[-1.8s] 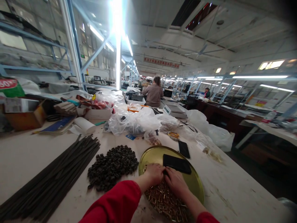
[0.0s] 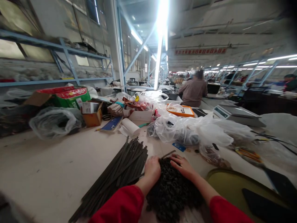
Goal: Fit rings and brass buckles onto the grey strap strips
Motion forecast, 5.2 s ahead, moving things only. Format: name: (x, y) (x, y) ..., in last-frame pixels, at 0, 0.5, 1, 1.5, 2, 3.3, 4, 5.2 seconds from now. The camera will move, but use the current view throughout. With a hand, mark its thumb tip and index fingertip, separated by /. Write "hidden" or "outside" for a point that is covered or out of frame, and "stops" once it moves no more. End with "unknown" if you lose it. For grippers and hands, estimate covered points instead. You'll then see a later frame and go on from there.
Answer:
pile of dark rings: (173, 188) (175, 217) (177, 222) stops
grey strap strip: (162, 157) (164, 177) (167, 207) outside outside outside outside outside
left hand: (157, 161)/(160, 162) (161, 180)/(163, 180) (153, 222)/(163, 206) outside outside outside unknown
right hand: (171, 161)/(170, 158) (179, 187)/(176, 177) outside/(205, 209) outside outside outside outside outside

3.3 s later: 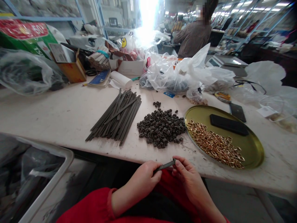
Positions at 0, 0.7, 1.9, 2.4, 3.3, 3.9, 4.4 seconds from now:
grey strap strip: (160, 168) (168, 176) (169, 162) (160, 157) (159, 157) (159, 155) (162, 162)
small dark ring: (174, 162) (174, 170) hidden hidden hidden hidden hidden
brass buckle: hidden hidden hidden (168, 163) (163, 158) (166, 161) (159, 166)
left hand: (161, 173)/(167, 174) (166, 181)/(168, 192) (167, 166)/(166, 172) (166, 164)/(165, 166) (165, 160)/(161, 166) (161, 158)/(161, 166) (158, 167)/(159, 173)
right hand: (175, 162)/(174, 159) (176, 170)/(173, 167) (201, 132)/(200, 134) (168, 165)/(168, 158) (165, 158)/(167, 155) (170, 160)/(171, 156) (162, 167)/(162, 162)

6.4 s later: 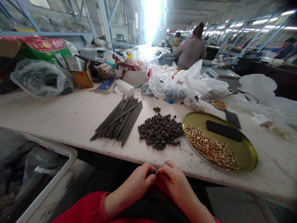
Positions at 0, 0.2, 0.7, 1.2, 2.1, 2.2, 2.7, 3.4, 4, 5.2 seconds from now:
grey strap strip: (154, 172) (153, 173) (153, 167) (157, 168) (161, 164) (162, 162) (160, 163) (157, 161) (157, 166) (158, 161)
brass buckle: (156, 171) (156, 171) (154, 167) (158, 167) hidden hidden hidden hidden hidden (156, 161)
small dark ring: hidden hidden hidden hidden (178, 142) (175, 151) (163, 162) (158, 160) (160, 165) (161, 160)
left hand: (154, 176)/(156, 178) (156, 177)/(156, 178) (155, 168)/(154, 176) (156, 172)/(163, 160) (161, 166)/(161, 168) (163, 164)/(162, 167) (163, 163)/(160, 169) (156, 163)/(158, 168) (160, 168)/(160, 175) (155, 163)/(157, 169)
right hand: (159, 174)/(157, 181) (160, 175)/(156, 181) (161, 174)/(154, 168) (161, 165)/(159, 159) (178, 145)/(177, 145) (175, 150)/(175, 150) (165, 163)/(167, 165) (159, 163)/(158, 162) (165, 164)/(165, 164) (161, 163)/(161, 162)

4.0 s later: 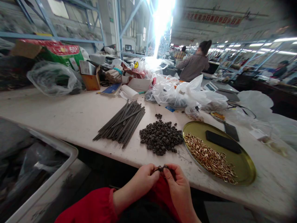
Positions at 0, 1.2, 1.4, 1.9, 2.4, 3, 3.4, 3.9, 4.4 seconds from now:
grey strap strip: (157, 169) (158, 165) (157, 167) (158, 180) (157, 177) (159, 174) (160, 180) (156, 189) (151, 186)
brass buckle: hidden (156, 164) (156, 164) (162, 173) (161, 173) (163, 173) (165, 181) (163, 187) (162, 184)
small dark ring: (161, 168) (161, 164) (159, 169) (159, 179) (158, 175) (160, 174) (161, 180) (159, 182) (157, 185)
left hand: (160, 172)/(159, 178) (155, 167)/(157, 173) (155, 167)/(157, 174) (158, 185)/(164, 166) (157, 179)/(156, 159) (158, 177)/(157, 181) (158, 185)/(156, 189) (152, 193)/(153, 196) (149, 187)/(151, 189)
right hand: (165, 168)/(165, 168) (161, 166)/(161, 166) (158, 173)/(157, 171) (162, 178)/(160, 162) (161, 173)/(160, 164) (159, 175)/(158, 170) (159, 183)/(165, 180) (157, 187)/(159, 190) (161, 179)/(160, 185)

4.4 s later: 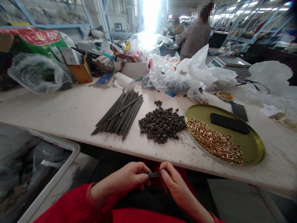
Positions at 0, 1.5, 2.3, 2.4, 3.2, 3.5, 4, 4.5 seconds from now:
grey strap strip: (152, 175) outside (149, 196) (149, 196) (151, 195) (154, 193) (153, 189) (158, 184)
brass buckle: (163, 173) outside (158, 195) (158, 194) (160, 193) (161, 197) hidden hidden
small dark ring: (158, 174) outside (153, 196) (153, 195) (155, 195) (157, 195) (156, 189) hidden
left hand: (150, 177)/(152, 178) outside (143, 197)/(148, 198) (145, 195)/(149, 196) (148, 196)/(150, 205) (149, 196)/(151, 202) (151, 193)/(151, 197) (157, 188)/(155, 195)
right hand: (162, 168)/(161, 174) outside (158, 197)/(161, 194) (157, 195)/(160, 193) (161, 197)/(158, 194) (158, 202)/(156, 195) (159, 190)/(160, 189) (165, 183)/(158, 179)

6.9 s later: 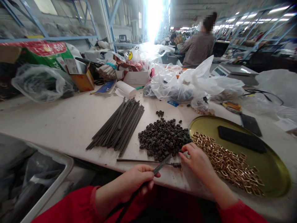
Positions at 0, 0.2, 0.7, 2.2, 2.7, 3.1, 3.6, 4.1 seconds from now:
grey strap strip: (142, 186) (142, 186) (162, 188) (174, 191) (170, 177) (174, 189) (172, 168) (161, 163)
small dark ring: (181, 151) (187, 149) (182, 169) hidden hidden hidden hidden hidden
brass buckle: hidden hidden hidden hidden hidden (199, 142) (188, 159) (164, 173)
left hand: (156, 177)/(160, 179) (156, 176)/(161, 178) (160, 200)/(164, 203) (172, 195)/(172, 197) (173, 177)/(167, 186) (175, 193)/(171, 200) (170, 176)/(169, 182) (165, 171)/(161, 176)
right hand: (182, 152)/(183, 154) (185, 151)/(189, 156) (185, 171)/(182, 166) (170, 195)/(164, 194) (199, 142)/(198, 140) (197, 140)/(200, 140) (191, 155)/(189, 154) (166, 174)/(165, 168)

